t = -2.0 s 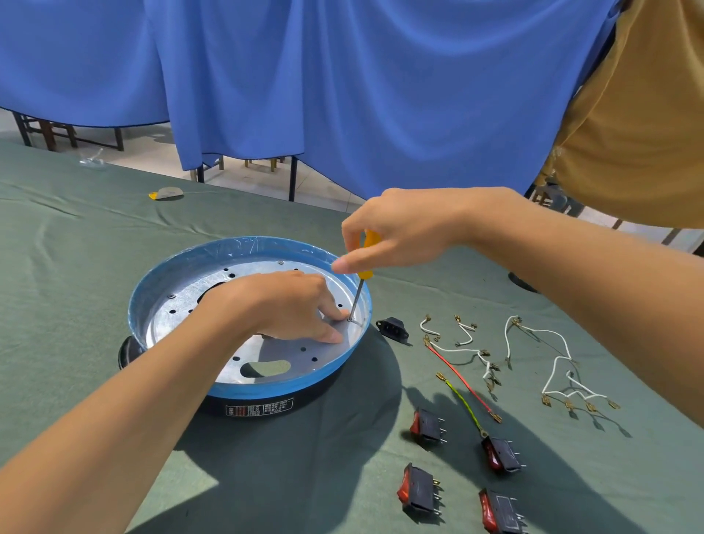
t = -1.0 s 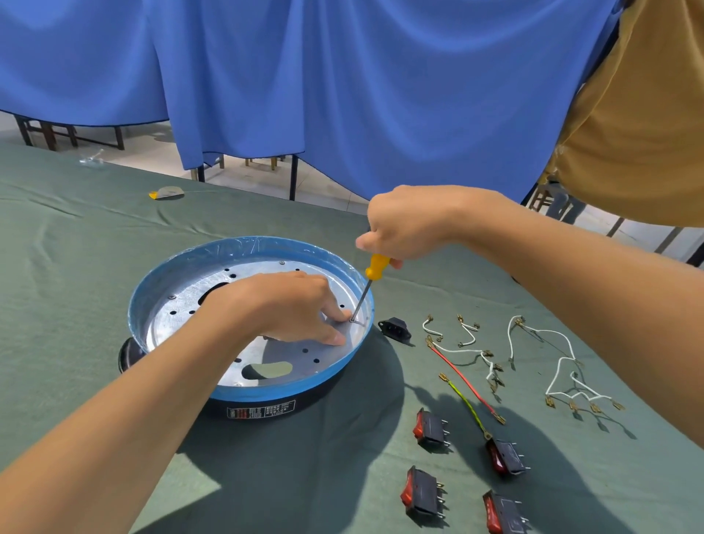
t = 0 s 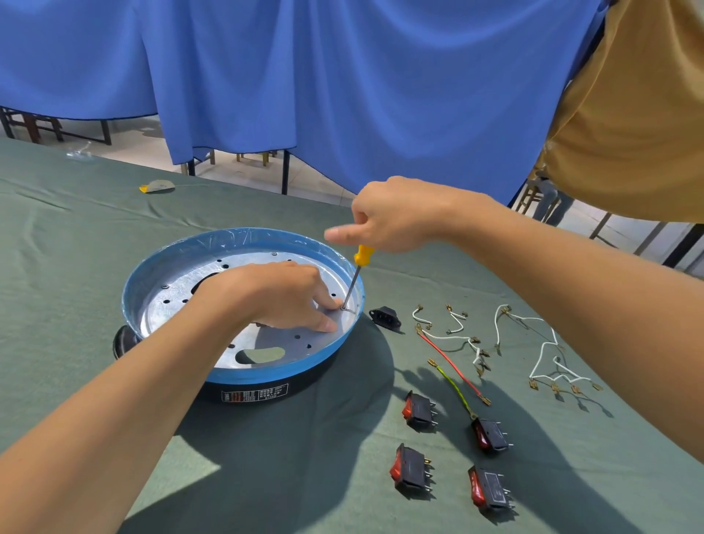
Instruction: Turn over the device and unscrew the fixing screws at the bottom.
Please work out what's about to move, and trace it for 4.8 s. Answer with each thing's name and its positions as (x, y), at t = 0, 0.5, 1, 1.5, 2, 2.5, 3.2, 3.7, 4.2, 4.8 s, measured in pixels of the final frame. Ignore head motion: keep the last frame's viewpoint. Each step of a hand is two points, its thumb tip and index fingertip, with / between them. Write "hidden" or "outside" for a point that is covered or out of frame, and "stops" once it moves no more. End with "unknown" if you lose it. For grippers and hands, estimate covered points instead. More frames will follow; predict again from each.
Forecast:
yellow-handled screwdriver: (361, 261) (362, 261) (362, 261) (360, 259) (360, 259) (361, 259) (364, 259) (375, 267) (383, 272) (380, 272)
right hand: (327, 233)/(373, 237) (329, 223)/(381, 235) (330, 223)/(373, 238) (346, 234)/(359, 240) (335, 238)/(360, 239) (331, 220)/(369, 237) (335, 219)/(383, 232) (356, 232)/(399, 267) (357, 238)/(410, 262) (364, 238)/(401, 271)

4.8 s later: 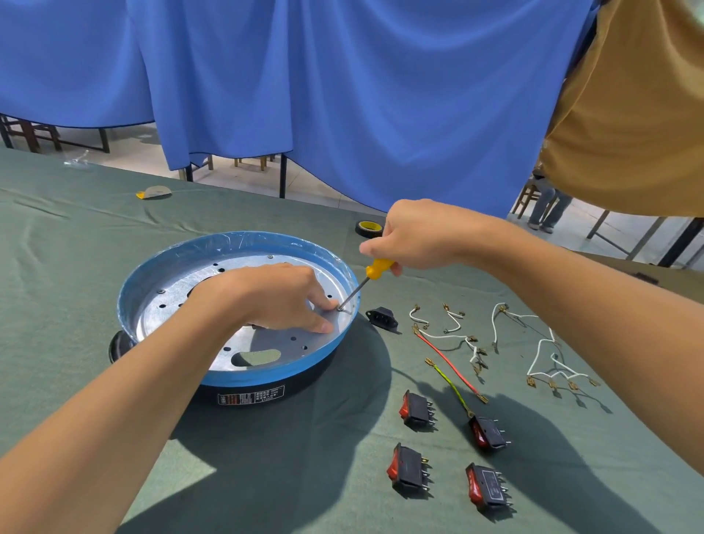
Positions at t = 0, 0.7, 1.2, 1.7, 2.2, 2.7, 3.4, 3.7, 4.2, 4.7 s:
yellow-handled screwdriver: (374, 272) (362, 265) stops
right hand: (358, 239)/(395, 271) (346, 245)/(370, 250) (342, 227)/(387, 243) (346, 242)/(357, 247) (341, 243)/(354, 241) (345, 219)/(386, 234) (335, 230)/(373, 245) (349, 250)/(355, 248) (331, 225)/(377, 246) (343, 237)/(355, 237)

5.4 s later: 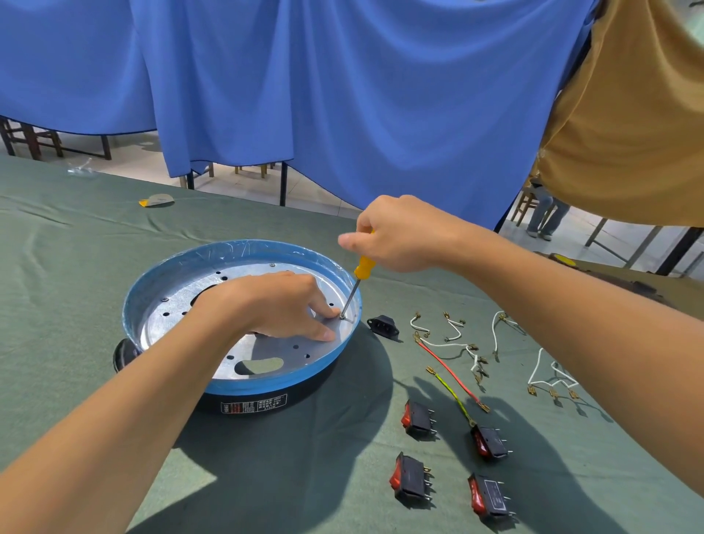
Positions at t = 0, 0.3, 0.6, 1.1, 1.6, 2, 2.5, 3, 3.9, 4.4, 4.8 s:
right hand: (336, 236)/(372, 253) (345, 262)/(346, 253) (350, 251)/(356, 262) (355, 276)/(375, 275) (357, 284)/(375, 277) (336, 254)/(379, 265) (346, 251)/(374, 253) (343, 251)/(354, 250) (340, 233)/(376, 248) (341, 245)/(354, 250) (329, 233)/(358, 249)

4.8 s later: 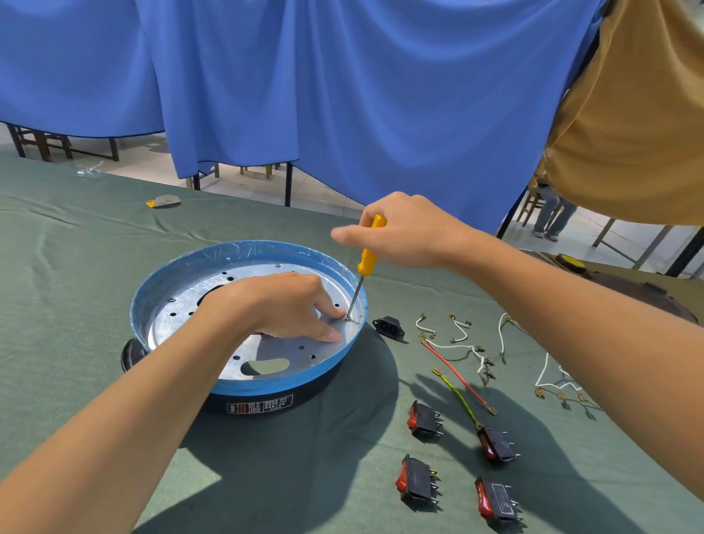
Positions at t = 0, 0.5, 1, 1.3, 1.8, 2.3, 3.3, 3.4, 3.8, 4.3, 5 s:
yellow-handled screwdriver: (365, 269) (367, 268) (369, 272) (371, 271) (365, 271) (367, 271) (372, 275) (370, 274) (358, 269) (416, 260) (414, 264)
left hand: (340, 331)/(346, 316) (341, 330)/(347, 316) (343, 329)/(347, 319) (343, 329)/(347, 319) (341, 330)/(347, 315) (341, 330)/(347, 316) (354, 321)/(347, 318) (355, 320)/(348, 318) (344, 313)/(349, 308) (346, 311)/(353, 315) (352, 311)/(337, 317)
right hand: (335, 234)/(364, 250) (349, 245)/(360, 253) (341, 240)/(379, 258) (343, 242)/(381, 256) (348, 252)/(361, 254) (347, 252)/(361, 257) (344, 248)/(374, 261) (351, 256)/(361, 255) (343, 246)/(349, 251) (412, 247)/(417, 249) (409, 246)/(416, 252)

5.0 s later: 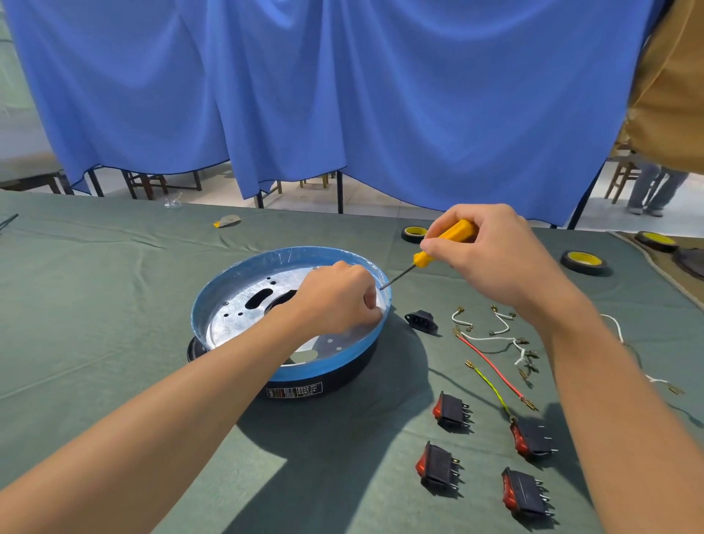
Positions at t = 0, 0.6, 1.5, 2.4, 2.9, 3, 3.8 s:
round blue and black cooker base: (290, 320) (290, 320) (287, 320) (283, 313) (270, 294) (266, 296) (261, 304)
yellow-handled screwdriver: (426, 257) (480, 251) (455, 289) (429, 305) (428, 283) (409, 301) (382, 316)
long metal screw: hidden (379, 287) hidden (401, 354) stops
left hand: (380, 306)/(366, 313) (377, 270)/(375, 271) (422, 320)/(385, 276) (342, 356)/(335, 307) (332, 309)/(327, 254) (329, 318)/(322, 260) (326, 327)/(315, 285)
right hand: (420, 240)/(427, 245) (458, 207)/(461, 217) (430, 308)/(432, 313) (403, 318)/(423, 325) (397, 290)/(410, 305) (385, 318)/(387, 321) (383, 329)/(392, 329)

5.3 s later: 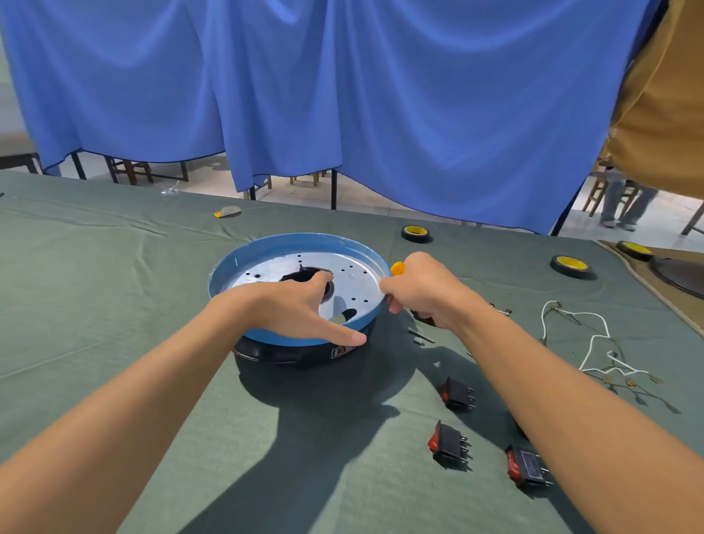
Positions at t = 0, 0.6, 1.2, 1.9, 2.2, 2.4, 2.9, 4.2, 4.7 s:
round blue and black cooker base: (299, 297) (288, 319) (287, 323) (289, 330) (289, 332) stops
yellow-handled screwdriver: (398, 270) (394, 281) (392, 296) (386, 290) (395, 284) (400, 246) (395, 215) (365, 236) (372, 243)
left hand: (365, 335)/(336, 278) (368, 362)/(351, 273) (399, 339)/(349, 262) (391, 344)/(355, 275) (404, 337)/(354, 281) (412, 320)/(349, 277) (346, 326)/(332, 295) (347, 329)/(334, 303) (347, 328)/(337, 307)
right hand: (389, 286)/(389, 294) (392, 297)/(395, 309) (388, 314)/(399, 327) (387, 299)/(396, 304) (380, 290)/(402, 301) (394, 258)/(403, 262) (381, 185)/(390, 189) (348, 212)/(364, 205) (361, 229)/(390, 234)

